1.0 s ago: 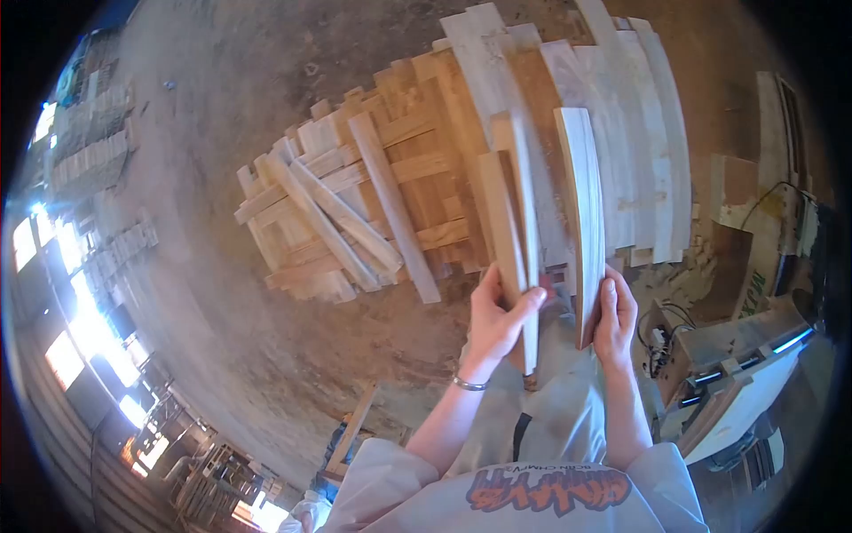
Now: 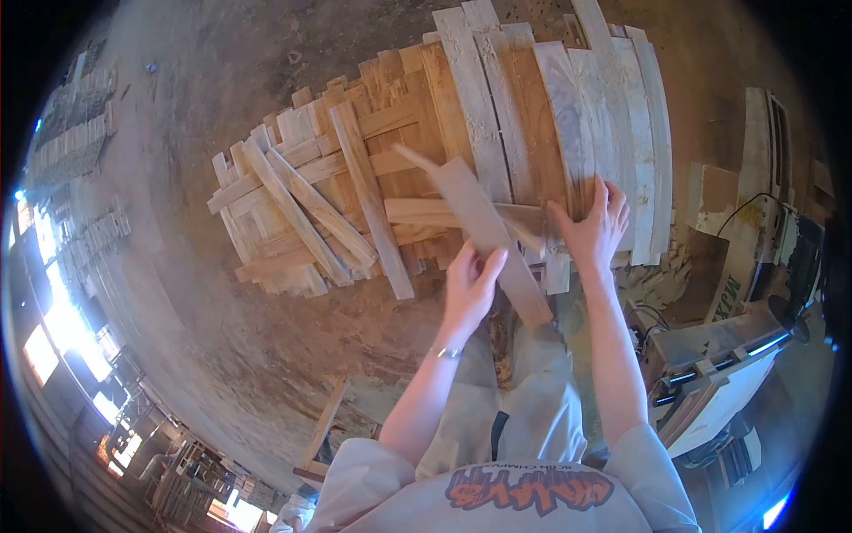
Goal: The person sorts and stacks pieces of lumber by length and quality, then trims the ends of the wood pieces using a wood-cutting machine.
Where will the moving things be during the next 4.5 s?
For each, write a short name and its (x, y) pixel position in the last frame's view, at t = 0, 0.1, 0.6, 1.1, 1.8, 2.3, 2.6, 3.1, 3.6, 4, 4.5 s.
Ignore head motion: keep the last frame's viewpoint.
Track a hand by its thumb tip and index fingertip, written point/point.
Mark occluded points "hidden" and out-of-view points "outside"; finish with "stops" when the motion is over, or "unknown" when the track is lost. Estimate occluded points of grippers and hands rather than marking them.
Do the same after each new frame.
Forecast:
pair of long pale grey boards: (570, 133) (568, 131) (585, 155) (575, 195) (574, 215) (512, 264) (498, 285) (524, 213) (550, 219) (655, 419) (551, 519)
short brown wooden slat: (493, 240) (490, 218) (483, 221) (459, 233) (425, 190) (430, 310) (439, 343) (444, 304) (440, 318) (460, 389) (499, 393)
short light tan wooden slat: (469, 197) (452, 168) (452, 168) (452, 168) (452, 168) hidden hidden hidden hidden hidden hidden
left hand: (496, 250)/(493, 240) (503, 229)/(497, 221) (486, 214)/(463, 210) (450, 223)/(450, 222) (413, 165)/(422, 167) (407, 281)/(413, 264) (417, 306)/(419, 287) (457, 322)/(453, 287) (454, 339)/(446, 300) (467, 406)/(467, 351) (491, 411)/(506, 379)
right hand: (564, 205)/(601, 179) (562, 204)/(599, 179) (582, 228)/(597, 210) (592, 266)/(559, 250) (568, 309)/(549, 287) (612, 382)/(587, 355) (610, 385)/(581, 356) (598, 316)/(606, 264) (624, 318)/(655, 286) (666, 450)/(700, 446) outside/(521, 523)

